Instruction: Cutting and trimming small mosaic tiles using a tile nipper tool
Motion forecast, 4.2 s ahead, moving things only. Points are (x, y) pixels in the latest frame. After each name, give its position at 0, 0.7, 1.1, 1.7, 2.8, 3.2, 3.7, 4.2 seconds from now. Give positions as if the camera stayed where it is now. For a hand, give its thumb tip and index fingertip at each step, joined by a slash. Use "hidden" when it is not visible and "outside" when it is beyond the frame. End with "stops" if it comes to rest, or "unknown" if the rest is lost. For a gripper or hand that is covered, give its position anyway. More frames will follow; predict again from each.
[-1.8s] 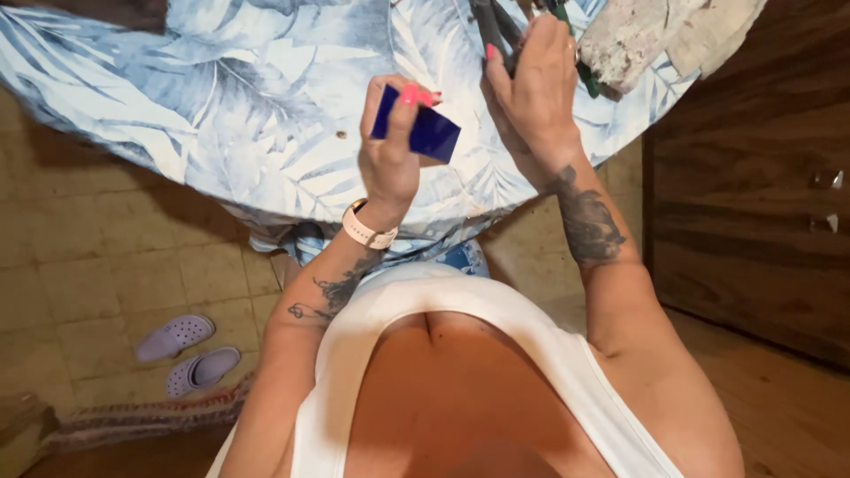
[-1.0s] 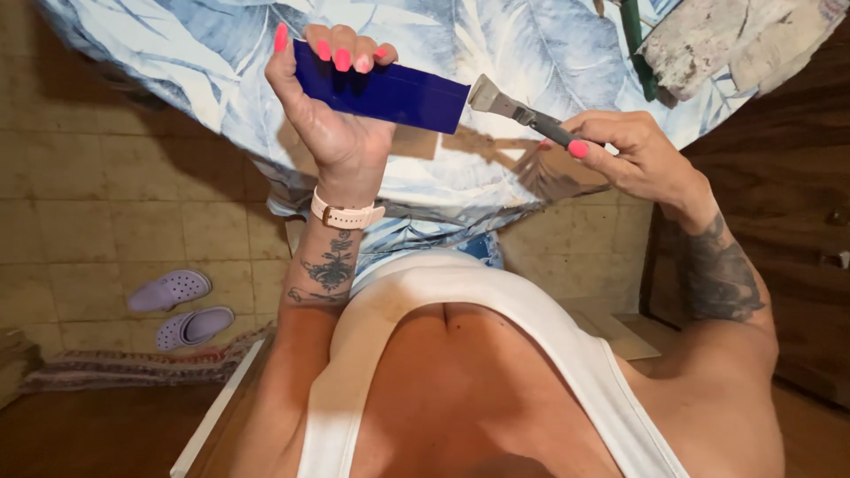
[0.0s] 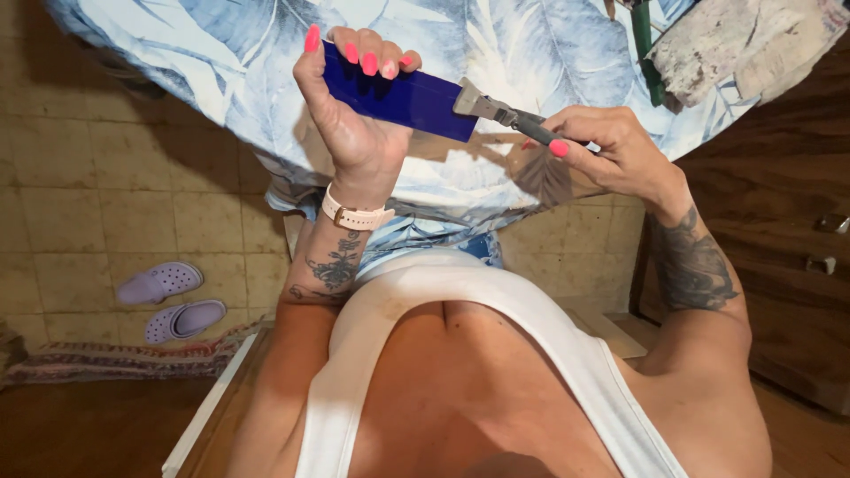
dark blue glass sheet: (400, 93) (399, 94) (401, 94) (395, 80) (409, 80) (412, 82) (412, 86) (419, 68)
grey-handled glass pliers: (521, 121) (515, 122) (514, 122) (518, 123) (511, 136) (513, 139) (513, 143) (522, 133)
left hand: (316, 43)/(353, 71) (314, 36)/(353, 68) (316, 36)/(354, 67) (341, 36)/(378, 47) (328, 26)/(385, 40) (326, 26)/(389, 42) (327, 27)/(387, 44) (395, 41)/(412, 50)
right hand: (551, 146)/(546, 159) (547, 144)/(551, 159) (544, 144)/(543, 156) (537, 156)/(552, 134) (540, 173)/(531, 169) (543, 176)/(532, 171) (543, 177)/(532, 177) (536, 170)/(533, 154)

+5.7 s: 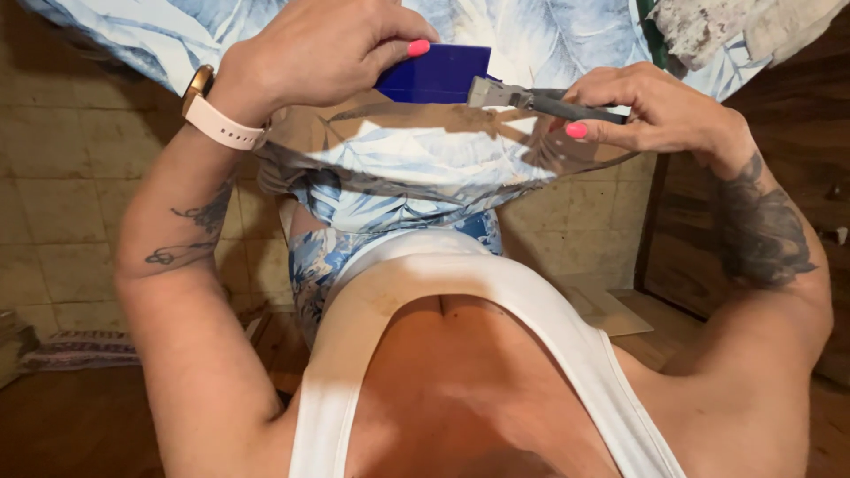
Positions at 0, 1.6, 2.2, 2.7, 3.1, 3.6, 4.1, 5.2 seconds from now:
dark blue glass sheet: (422, 72) (409, 22) (388, 41) (385, 42) (403, 45) (406, 47) (419, 33) (421, 18)
grey-handled glass pliers: (542, 101) (525, 106) (494, 118) (493, 120) (496, 119) (500, 119) (524, 96) (525, 100)
left hand: (420, 47)/(405, 67) outside (278, 3)/outside outside/(367, 3) outside outside/(389, 10) outside (312, 8)/outside
right hand: (576, 136)/(572, 130) (549, 141)/(559, 144) (520, 149)/(535, 153) (518, 152)/(519, 153) (533, 154)/(527, 148) (543, 150)/(525, 149) (556, 130)/(556, 86) (550, 137)/(546, 135)

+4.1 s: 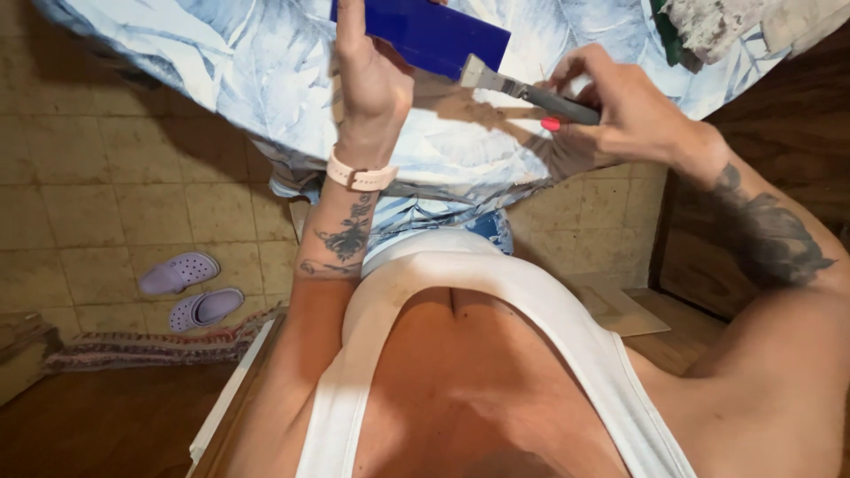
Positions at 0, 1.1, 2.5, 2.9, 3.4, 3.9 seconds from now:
dark blue glass sheet: (422, 32) (425, 16) (433, 31) (432, 34) (437, 39) (453, 27)
grey-handled glass pliers: (530, 93) (531, 98) (507, 82) (512, 82) (514, 87) (526, 80)
left hand: outside (316, 8)/outside (330, 23)/outside (335, 15)/(387, 24) (344, 16)/(386, 6) (393, 56)/outside
right hand: (562, 127)/(562, 82) (556, 134)/(552, 132) (534, 120)/(539, 118) (554, 109)/(543, 77) (562, 110)/(535, 109) (547, 115)/(543, 99)

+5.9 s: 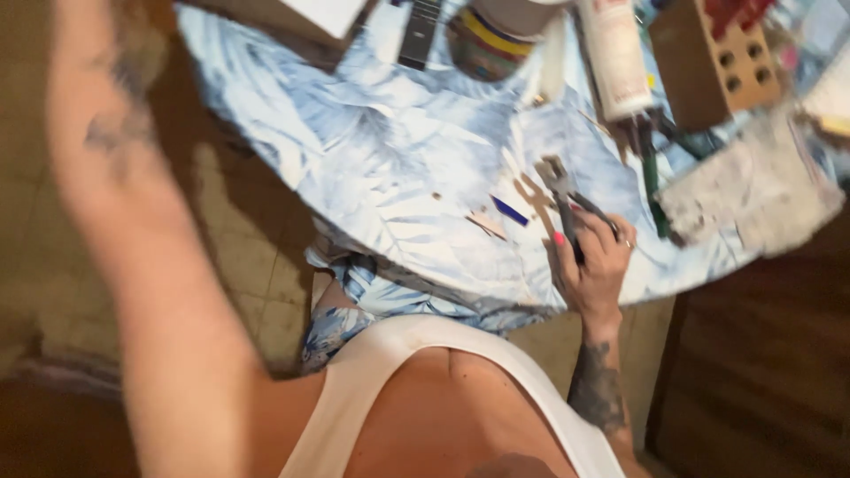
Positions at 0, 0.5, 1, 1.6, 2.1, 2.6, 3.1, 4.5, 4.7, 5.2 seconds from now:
grey-handled glass pliers: (568, 206) (619, 140) (581, 127) (576, 177) stops
green-handled tile nippers: (656, 157) (656, 157) (656, 157) (702, 229) (673, 230) (635, 231) (595, 220) (562, 226) (561, 226) (569, 225)
narrow blue glass strip: (509, 210) (509, 210) (509, 210) (509, 210) (510, 215) (509, 216) (506, 195) (506, 205) (504, 203) (495, 199)
right hand: (560, 231)/(563, 225) (604, 174)/(602, 168) (572, 125)/(591, 105) (683, 172)/(685, 160) unknown

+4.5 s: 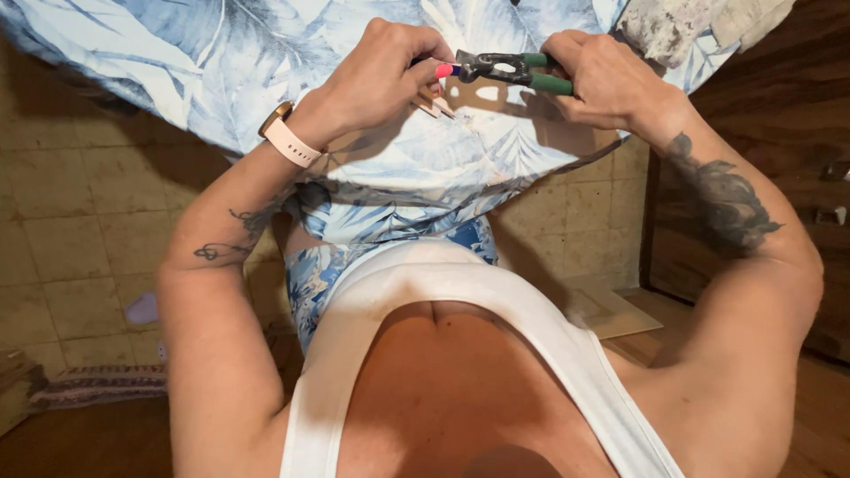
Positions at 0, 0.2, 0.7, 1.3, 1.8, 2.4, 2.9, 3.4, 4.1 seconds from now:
green-handled tile nippers: (515, 70) (514, 71) (523, 67) (490, 55) (486, 56) (479, 57) (475, 57) (461, 17) (466, 31)
narrow blue glass strip: (448, 69) (445, 69) (431, 67) (416, 66) (410, 66) (400, 67) (395, 67) (381, 36) (393, 47)
left hand: (444, 59)/(447, 81) (442, 59)/(447, 82) (432, 60)/(438, 74) (421, 71)/(414, 70) (416, 69)/(410, 71) (406, 70)/(403, 72) (399, 71)/(399, 70) (375, 33)/(381, 45) (383, 37)/(387, 46)
right hand: (555, 91)/(561, 72) (554, 91)/(556, 75) (552, 82)/(563, 70) (519, 68)/(521, 50) (513, 68)/(523, 54) (507, 68)/(506, 46) (500, 66)/(506, 52) (492, 30)/(502, 13) (494, 47)/(496, 20)

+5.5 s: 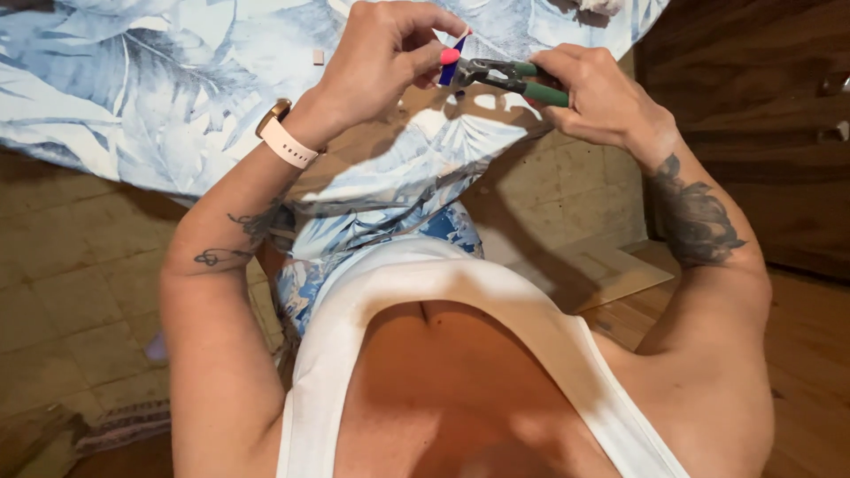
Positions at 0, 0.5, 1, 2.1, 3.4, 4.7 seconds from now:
green-handled tile nippers: (513, 78) (513, 77) (520, 77) (524, 84) stops
narrow blue glass strip: (452, 62) (453, 63) (463, 60) (468, 66) (468, 72) (470, 79)
left hand: (456, 45)/(466, 37) (453, 46)/(465, 39) (463, 54)/(443, 82) (463, 60)/(451, 91) (464, 67)/(450, 93) (466, 72)/(448, 98)
right hand: (546, 100)/(533, 69) (533, 93)/(540, 81) (558, 99)/(549, 86) (550, 102)/(540, 79) (557, 102)/(549, 85) (556, 104)/(542, 77)

